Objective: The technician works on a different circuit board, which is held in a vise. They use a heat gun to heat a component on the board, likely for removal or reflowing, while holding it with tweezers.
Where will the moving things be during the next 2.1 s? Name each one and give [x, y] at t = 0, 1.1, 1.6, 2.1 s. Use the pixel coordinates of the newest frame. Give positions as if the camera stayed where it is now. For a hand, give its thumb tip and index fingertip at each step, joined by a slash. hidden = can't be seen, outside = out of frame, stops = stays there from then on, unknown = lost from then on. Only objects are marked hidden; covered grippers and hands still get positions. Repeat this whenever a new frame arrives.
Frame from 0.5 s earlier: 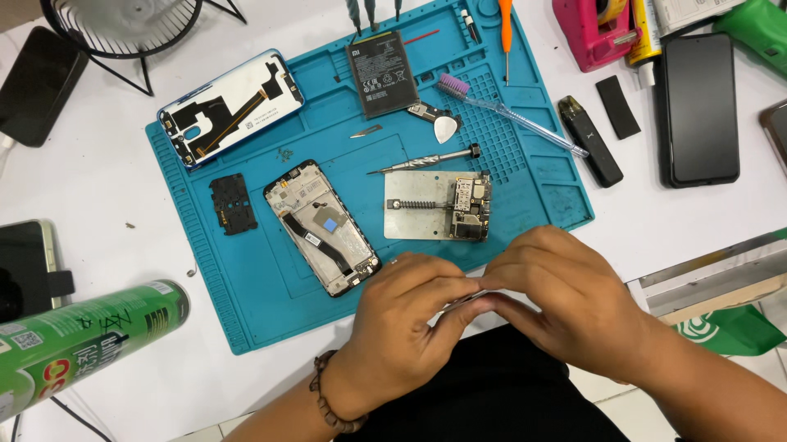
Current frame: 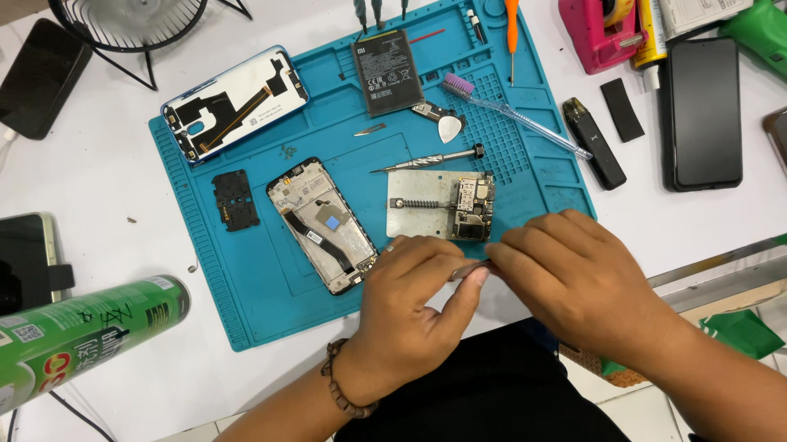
thin flat metal tool: [471, 268] [482, 207] [488, 201] [479, 203]
left hand: [482, 270]/[479, 276] [390, 224]/[384, 206] stops
right hand: [502, 261]/[495, 249] [537, 210]/[510, 203] [547, 205]/[521, 199] [525, 209]/[510, 200]

